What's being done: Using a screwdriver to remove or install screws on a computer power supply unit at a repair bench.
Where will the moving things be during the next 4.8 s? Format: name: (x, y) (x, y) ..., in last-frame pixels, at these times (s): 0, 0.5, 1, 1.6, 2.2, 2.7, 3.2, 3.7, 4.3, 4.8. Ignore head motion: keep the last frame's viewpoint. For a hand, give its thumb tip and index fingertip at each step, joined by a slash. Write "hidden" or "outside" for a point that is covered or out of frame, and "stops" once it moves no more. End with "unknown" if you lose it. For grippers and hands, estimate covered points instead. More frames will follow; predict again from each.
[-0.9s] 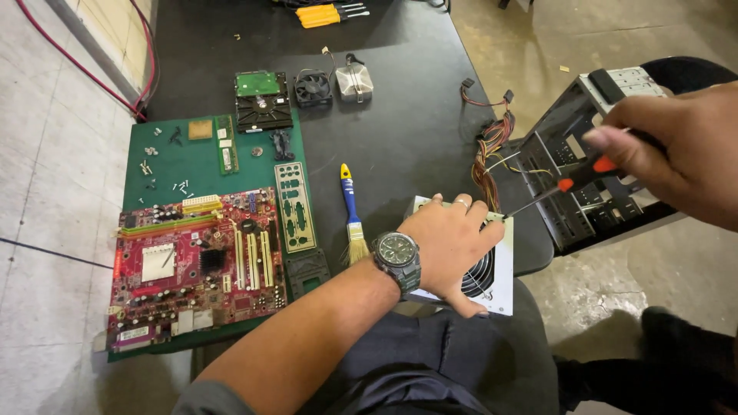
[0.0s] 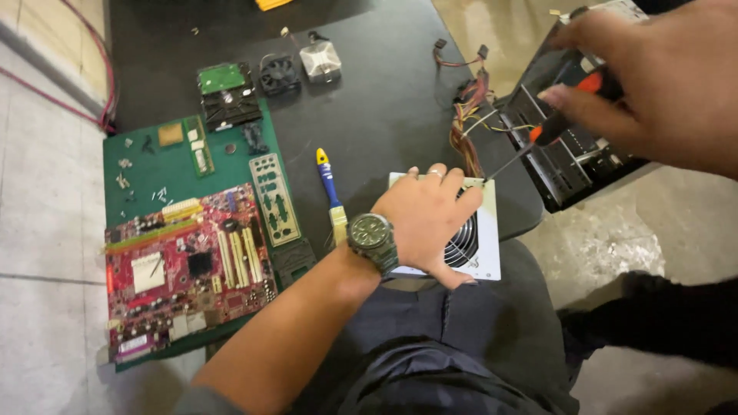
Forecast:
black and orange screwdriver: (559, 121) (552, 108) (556, 118) (568, 117) (592, 229) (596, 225) (589, 233) (584, 263) (582, 246) (576, 253)
right hand: (547, 104)/(560, 43) (536, 105)/(558, 41) (563, 137)/(547, 92) (589, 114)/(594, 84) (614, 227)/(620, 207) (616, 219)/(628, 197) (618, 232)/(624, 207) (618, 272)/(584, 228) (569, 273)/(551, 188) (583, 277)/(556, 211)

